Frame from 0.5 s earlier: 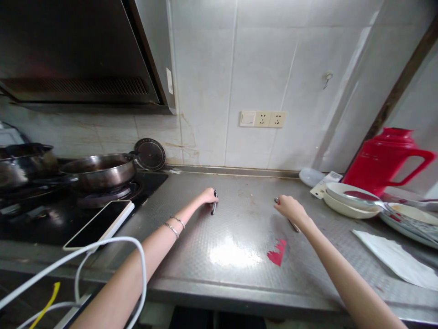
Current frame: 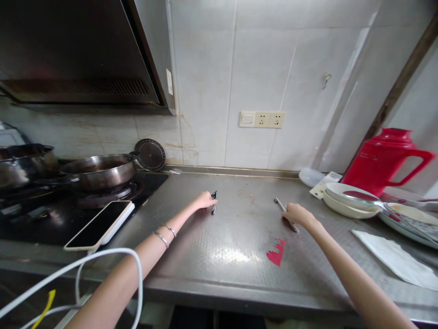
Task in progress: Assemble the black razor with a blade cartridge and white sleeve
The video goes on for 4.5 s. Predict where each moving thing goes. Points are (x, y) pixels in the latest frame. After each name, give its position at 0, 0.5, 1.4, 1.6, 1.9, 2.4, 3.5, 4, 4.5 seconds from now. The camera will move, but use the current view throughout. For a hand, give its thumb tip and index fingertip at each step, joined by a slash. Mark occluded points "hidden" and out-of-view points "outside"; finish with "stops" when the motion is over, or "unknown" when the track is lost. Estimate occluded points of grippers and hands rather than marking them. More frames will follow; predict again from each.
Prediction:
white toothbrush: (287, 215) (234, 208) (222, 210) (222, 210) (222, 210) (222, 210) (222, 210) (222, 209) (226, 209)
clear case with teal blade cartridge: (293, 211) (293, 211) (293, 211) (293, 211) (294, 210) (243, 200) (233, 201) stops
left hand: (218, 201)/(210, 208) (216, 205)/(213, 208) (208, 198)/(206, 204) (200, 192)/(200, 199) (200, 193)/(199, 200) (201, 194)/(200, 201) (215, 201)/(210, 206) (217, 204)/(213, 207) (218, 203)/(215, 207)
right hand: (286, 215)/(288, 219) (234, 207)/(236, 210) (270, 204)/(267, 196) (292, 212)/(289, 201) (295, 214)/(291, 202) (245, 205)/(242, 191) (237, 207)/(235, 194) (219, 209)/(223, 214) (225, 209)/(227, 213)

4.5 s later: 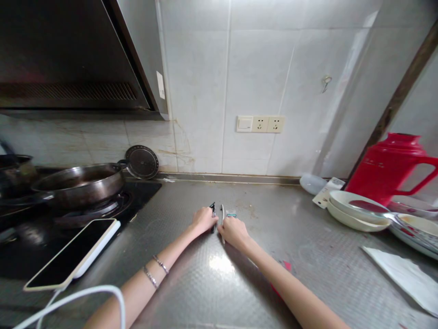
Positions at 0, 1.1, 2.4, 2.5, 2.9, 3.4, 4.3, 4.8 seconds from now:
black and silver razor handle: (214, 218) (213, 219) (210, 200) (209, 198) (207, 201) (207, 203) (216, 198) (215, 198)
black razor blade head: (213, 206) (213, 207) (212, 188) (213, 187) (210, 191) (211, 193) (220, 187) (219, 186)
left hand: (214, 218)/(212, 221) (192, 206)/(190, 210) (216, 196)/(215, 200) (213, 191)/(214, 195) (209, 191)/(212, 199) (210, 193)/(210, 202) (219, 191)/(217, 202) (218, 191)/(216, 202)
right hand: (222, 225)/(224, 229) (264, 211)/(267, 218) (265, 210)/(267, 217) (264, 210)/(267, 217) (265, 210)/(267, 218) (264, 210)/(267, 218) (226, 183)/(223, 189) (221, 183)/(219, 189)

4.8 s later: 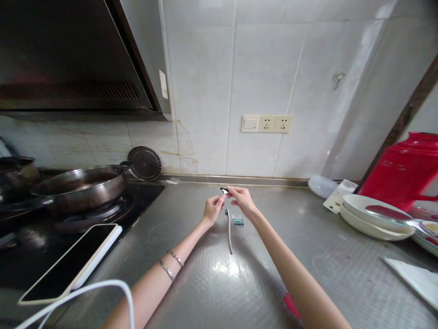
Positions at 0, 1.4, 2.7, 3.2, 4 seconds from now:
black and silver razor handle: (220, 202) (217, 194) (218, 196) (221, 194) (223, 196)
white toothbrush: (229, 230) (229, 230) (241, 193) (242, 189) (247, 189)
black razor blade head: (224, 190) (224, 202) (226, 205) stops
left hand: (224, 195)/(222, 207) (220, 190)/(219, 201) (225, 190)/(224, 192) (232, 198)/(223, 195) (233, 199)/(225, 196)
right hand: (228, 187)/(225, 193) (227, 200)/(225, 199) (244, 196)/(244, 202) (244, 190)/(241, 190) (249, 191)/(246, 191)

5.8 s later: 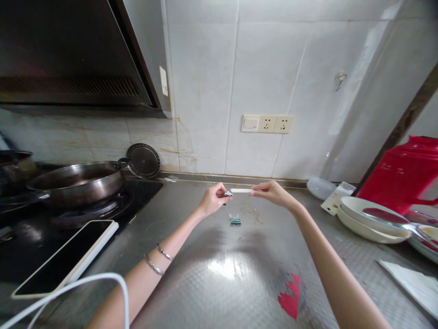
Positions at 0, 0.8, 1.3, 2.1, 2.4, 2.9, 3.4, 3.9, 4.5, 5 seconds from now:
black and silver razor handle: (224, 196) (225, 198) (227, 201) (228, 203) (229, 202) (227, 201) (226, 199) (224, 191) stops
white toothbrush: (249, 191) (248, 191) (251, 190) (251, 192) (249, 191) (252, 190) (256, 185) (243, 191) (244, 200) (235, 211)
left hand: (233, 200)/(224, 196) (235, 201)/(225, 196) (235, 200)/(226, 197) (237, 201)/(232, 199) (235, 199)/(233, 198) (236, 200)/(232, 198) (235, 196)/(228, 194) (224, 187)/(229, 191) (230, 192)/(230, 192) (230, 192)/(230, 193)
right hand: (252, 194)/(250, 196) (252, 195)/(249, 196) (253, 194)/(251, 194) (250, 194)/(248, 195) (250, 194)/(248, 194) (252, 193)/(249, 194) (257, 188)/(253, 190) (242, 194)/(238, 186) (239, 202)/(243, 190) (234, 209)/(238, 196)

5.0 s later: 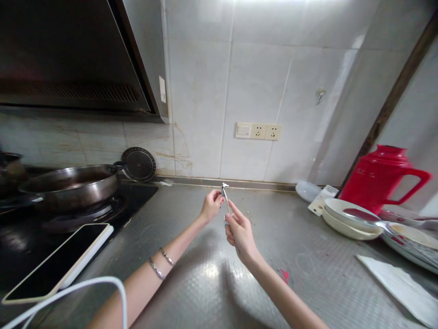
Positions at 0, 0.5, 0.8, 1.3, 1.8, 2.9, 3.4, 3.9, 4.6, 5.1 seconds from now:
black and silver razor handle: (221, 193) (223, 192) (221, 191) (220, 192) (218, 196) (218, 202) (218, 203) (219, 205) stops
white toothbrush: (229, 211) (238, 204) (236, 205) (242, 188) (240, 188) (235, 193) hidden hidden (232, 211) (228, 217)
left hand: (225, 195)/(225, 195) (227, 195)/(227, 196) (226, 194)/(225, 195) (222, 191)/(227, 194) (219, 190)/(219, 205) (219, 194)/(216, 207) (220, 194)/(217, 207) (224, 197)/(221, 209) (221, 192)/(221, 205) unknown
right hand: (229, 209)/(232, 197) (234, 207)/(238, 195) (231, 208)/(236, 196) (240, 193)/(241, 182) (239, 181)/(247, 197) (233, 186)/(243, 199) unknown

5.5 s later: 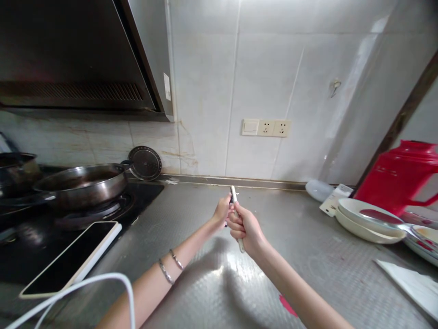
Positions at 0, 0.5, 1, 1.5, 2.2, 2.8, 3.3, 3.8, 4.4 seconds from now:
black and silver razor handle: (229, 207) (230, 208) (228, 207) (227, 206) (229, 210) (229, 211) (230, 211) (231, 206) (222, 191)
white toothbrush: (237, 218) (242, 227) (242, 228) (246, 192) (243, 198) (244, 197) (244, 197) (256, 192) (245, 220)
right hand: (235, 199)/(237, 211) (239, 206)/(243, 222) (240, 208)/(241, 218) (241, 188)/(243, 198) (238, 195)/(242, 204) (238, 195)/(242, 202) (240, 194)/(244, 203) (252, 191)/(253, 196) (239, 212)/(243, 222)

